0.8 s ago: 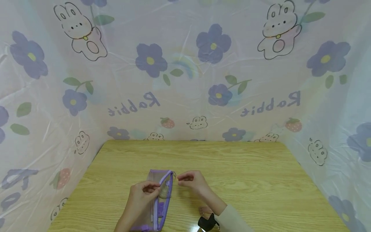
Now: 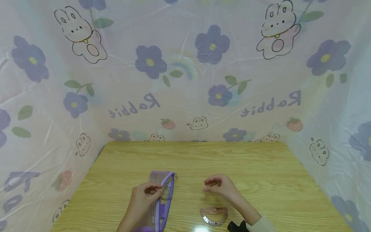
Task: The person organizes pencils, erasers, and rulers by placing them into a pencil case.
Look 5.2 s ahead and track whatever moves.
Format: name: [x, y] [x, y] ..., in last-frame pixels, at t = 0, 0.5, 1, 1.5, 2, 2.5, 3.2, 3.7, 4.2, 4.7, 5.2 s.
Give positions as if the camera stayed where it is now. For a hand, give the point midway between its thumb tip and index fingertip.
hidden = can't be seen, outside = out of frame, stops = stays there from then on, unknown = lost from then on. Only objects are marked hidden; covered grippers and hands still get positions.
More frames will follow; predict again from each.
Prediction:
clear pink protractor: [214, 215] [214, 215] [214, 215] [214, 215] [214, 215] [214, 215] [214, 221] [210, 226] [213, 222] [216, 221] [217, 219]
right hand: [206, 187] [217, 197] [221, 205] [224, 209] [224, 213] [223, 214] [221, 216] [220, 217] [221, 217] [224, 218] [227, 216]

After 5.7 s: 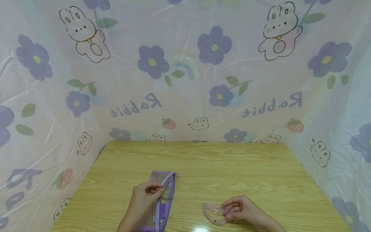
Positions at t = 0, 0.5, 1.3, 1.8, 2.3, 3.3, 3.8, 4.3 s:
clear pink protractor: [216, 213] [216, 211] [213, 205] [210, 201] [204, 197] [189, 195] [182, 194] [178, 191]
right hand: [227, 213] [228, 212] [226, 206] [222, 203] [216, 200] [199, 196] [194, 194] [188, 192]

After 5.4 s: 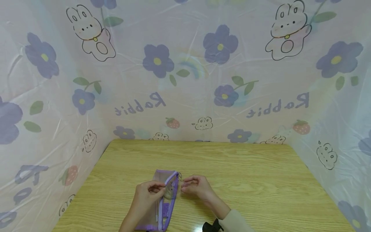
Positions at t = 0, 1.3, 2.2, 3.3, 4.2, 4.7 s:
right hand: [184, 187] [178, 185] [176, 186] [174, 187] [173, 189] [176, 187]

